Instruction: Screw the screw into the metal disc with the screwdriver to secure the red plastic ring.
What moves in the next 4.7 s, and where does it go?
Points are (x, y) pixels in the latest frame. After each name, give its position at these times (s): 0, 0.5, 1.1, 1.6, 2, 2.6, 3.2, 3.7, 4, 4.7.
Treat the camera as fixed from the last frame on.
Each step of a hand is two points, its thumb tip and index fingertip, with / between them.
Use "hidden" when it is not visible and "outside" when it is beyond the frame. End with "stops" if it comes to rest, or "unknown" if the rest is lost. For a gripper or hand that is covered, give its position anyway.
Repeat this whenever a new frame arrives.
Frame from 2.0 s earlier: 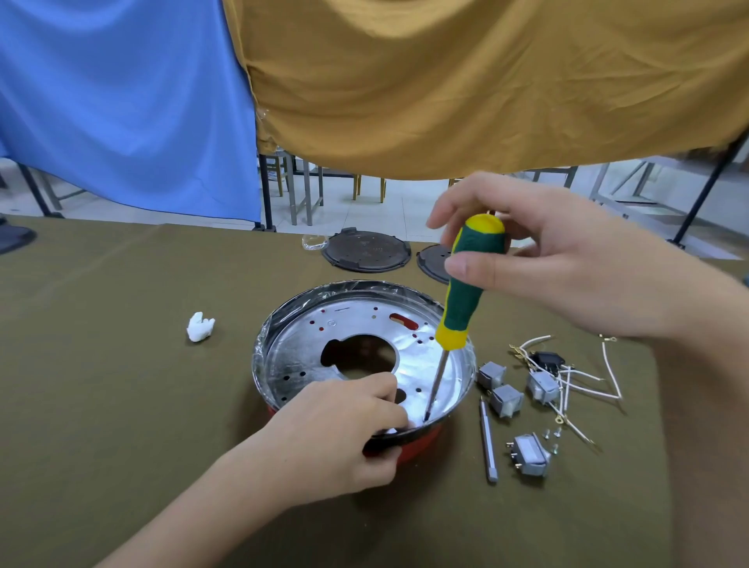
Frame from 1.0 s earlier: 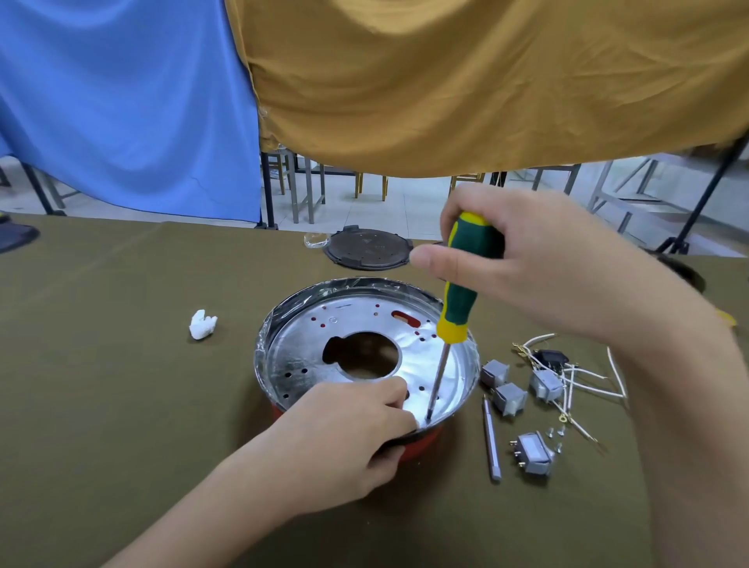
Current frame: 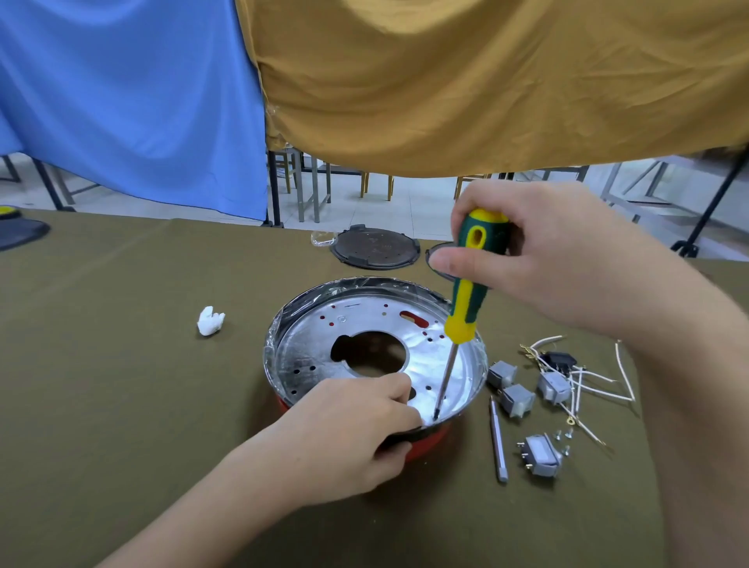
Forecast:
green and yellow screwdriver: (465, 313) (462, 312) (455, 313) (452, 311) (444, 310) (451, 314) (442, 278) (477, 277) (533, 331) (521, 349)
left hand: (414, 438)/(409, 432) (413, 438)/(410, 431) (414, 439)/(411, 432) (413, 440)/(404, 435) (412, 440)/(400, 441) (410, 442)/(396, 443) (408, 442)/(399, 439) (426, 440)/(437, 405) (427, 438)/(412, 430) (447, 461)/(426, 428)
right hand: (431, 253)/(464, 247) (440, 258)/(439, 245) (438, 260)/(425, 239) (415, 251)/(450, 245) (410, 233)/(420, 235) (416, 220)/(448, 240) (444, 169)/(450, 202) (521, 256)/(512, 276) (508, 349)/(502, 335) (476, 374)/(484, 369)

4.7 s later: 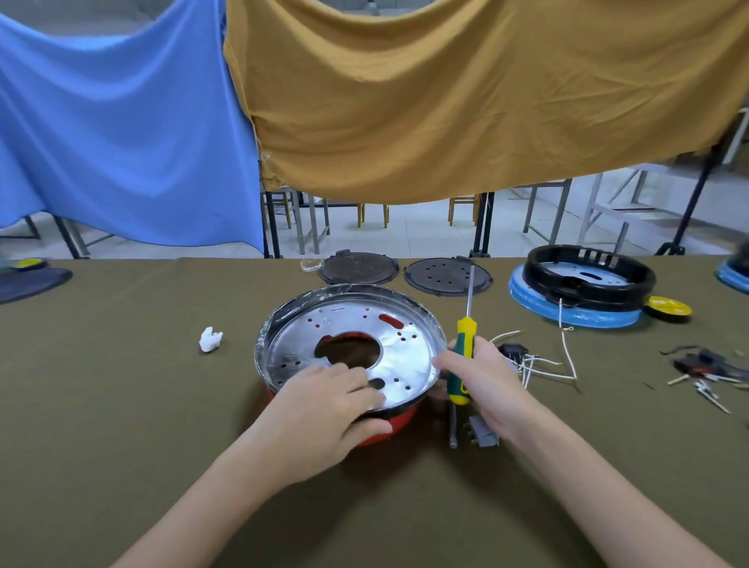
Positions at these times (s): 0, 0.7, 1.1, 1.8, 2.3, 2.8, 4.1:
green and yellow screwdriver: (466, 337) (480, 326) (481, 318) (498, 360) (506, 306) (481, 314) (384, 326)
metal disc with red plastic ring: (351, 356) (355, 329) (333, 340) (337, 338) (345, 408) (350, 402) (358, 358)
left hand: (392, 422)/(382, 404) (285, 384)/(289, 327) (266, 373)/(289, 342) (275, 358)/(278, 334) (276, 365)/(287, 379) (292, 335)/(286, 332) (348, 429)/(354, 432)
right hand: (429, 362)/(439, 358) (436, 343)/(448, 339) (451, 321)/(451, 331) (510, 417)/(511, 389) (457, 348)/(488, 332) (434, 361)/(464, 341) (379, 398)/(397, 361)

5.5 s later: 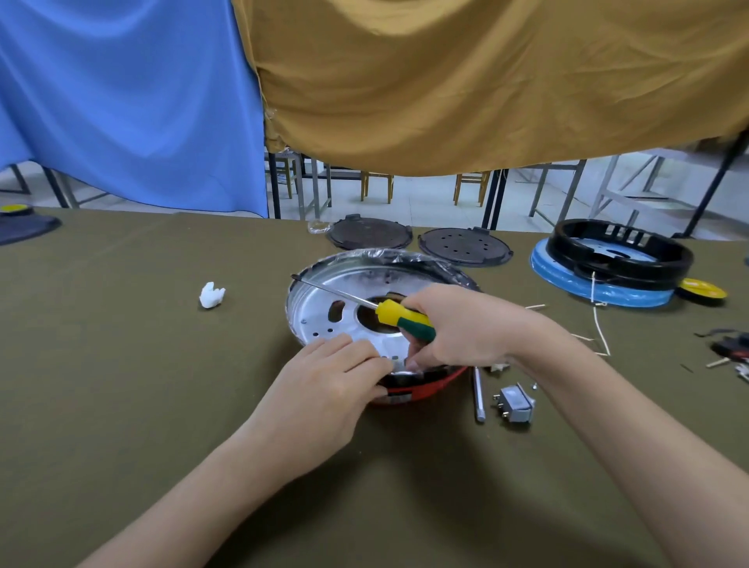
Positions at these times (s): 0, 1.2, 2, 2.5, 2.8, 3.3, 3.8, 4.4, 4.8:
green and yellow screwdriver: (393, 314) (383, 317) (400, 299) (413, 249) (413, 246) (415, 248) (405, 248) (398, 268) (395, 337)
metal disc with red plastic ring: (383, 323) (383, 327) (382, 326) (377, 300) (374, 301) (381, 303) (378, 303) (376, 303) (393, 318)
left hand: (381, 380)/(386, 373) (390, 382)/(383, 372) (383, 359)/(375, 347) (366, 333)/(375, 328) (362, 334)/(375, 320) (358, 336)/(371, 318) (355, 333)/(368, 316) (353, 337)/(366, 319) (359, 368)/(357, 394)
right hand: (408, 362)/(413, 343) (407, 356)/(407, 339) (416, 369)/(420, 330) (393, 298)/(428, 292) (389, 288)/(421, 287) (390, 288)/(421, 290) (382, 285)/(412, 289) (378, 297)/(407, 304) (387, 363)/(412, 356)

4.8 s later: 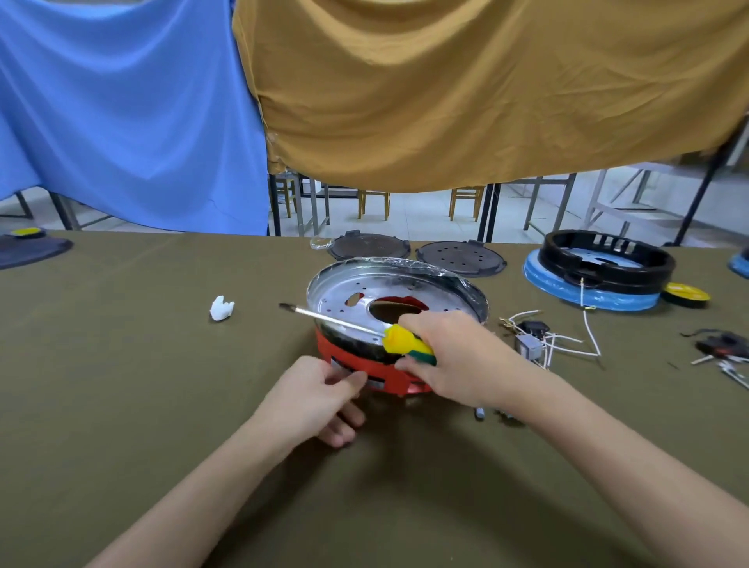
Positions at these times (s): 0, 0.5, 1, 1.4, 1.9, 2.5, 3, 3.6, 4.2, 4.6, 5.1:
green and yellow screwdriver: (398, 340) (398, 352) (409, 327) (422, 316) (429, 335) (435, 243) (444, 233) (452, 226) (437, 228) (403, 246) (388, 253)
metal disc with red plastic ring: (396, 322) (396, 324) (396, 325) (395, 323) (404, 324) (404, 317) (406, 311) (408, 309) (400, 352) (414, 362) (422, 364)
left hand: (365, 371)/(363, 396) (354, 361)/(364, 352) (370, 368)/(379, 362) (372, 371)/(377, 360) (365, 370)/(372, 360) (363, 356)/(376, 352) (350, 330)/(340, 294) (331, 314)/(353, 306) (310, 308)/(347, 303) (329, 329)/(355, 314) (340, 307)/(361, 303)
right hand: (391, 364)/(414, 355) (393, 371)/(414, 362) (393, 360)/(412, 353) (400, 356)/(419, 350) (398, 366)/(439, 362) (437, 205)/(459, 201) (453, 170)/(463, 180) (467, 161)/(477, 171) (454, 167)/(462, 177) (415, 192)/(426, 196) (396, 204)/(410, 201)

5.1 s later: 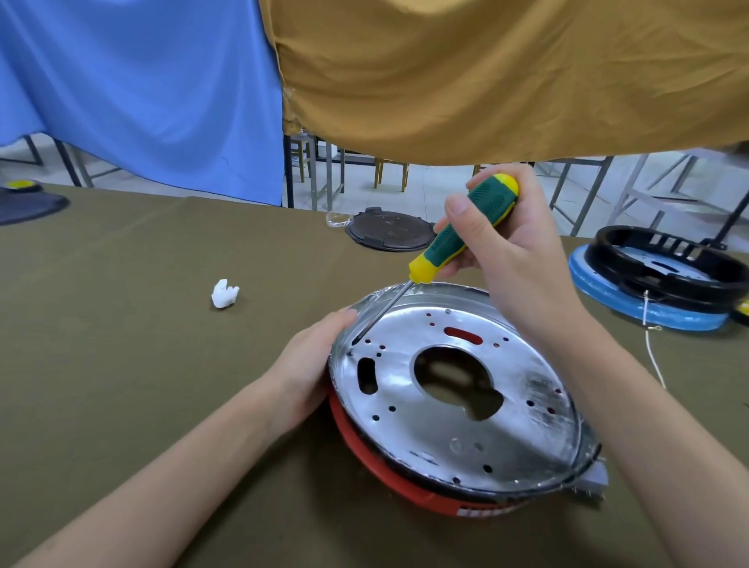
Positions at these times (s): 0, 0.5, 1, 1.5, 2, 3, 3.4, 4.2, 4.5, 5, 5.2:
green and yellow screwdriver: (433, 259) (427, 262) (409, 253) (371, 246) (385, 246) (377, 250) (380, 247) (378, 251) (373, 247) stops
right hand: (452, 196)/(468, 192) (441, 201)/(463, 194) (409, 189)/(434, 180) (341, 201)/(368, 165) (385, 182)/(367, 149) (352, 178)/(367, 167) (391, 169)/(364, 131) (350, 158)/(374, 157) (366, 161)/(355, 153) (364, 163)/(366, 155) (351, 146)/(370, 160)

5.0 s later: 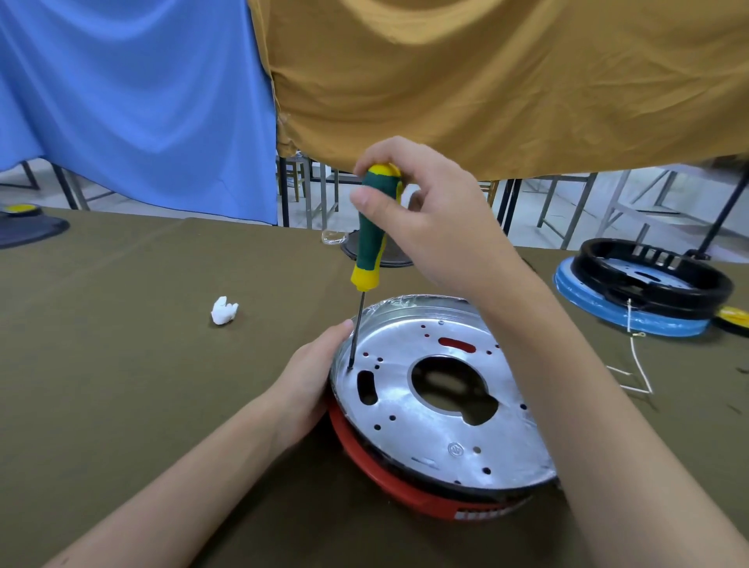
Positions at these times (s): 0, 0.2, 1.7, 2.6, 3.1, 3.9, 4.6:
right hand: (358, 184)/(359, 178) (346, 170)/(363, 182) (345, 182)/(372, 187) (358, 183)/(364, 185) (371, 194)/(373, 183) (358, 210)/(353, 179) (330, 196)/(367, 188)

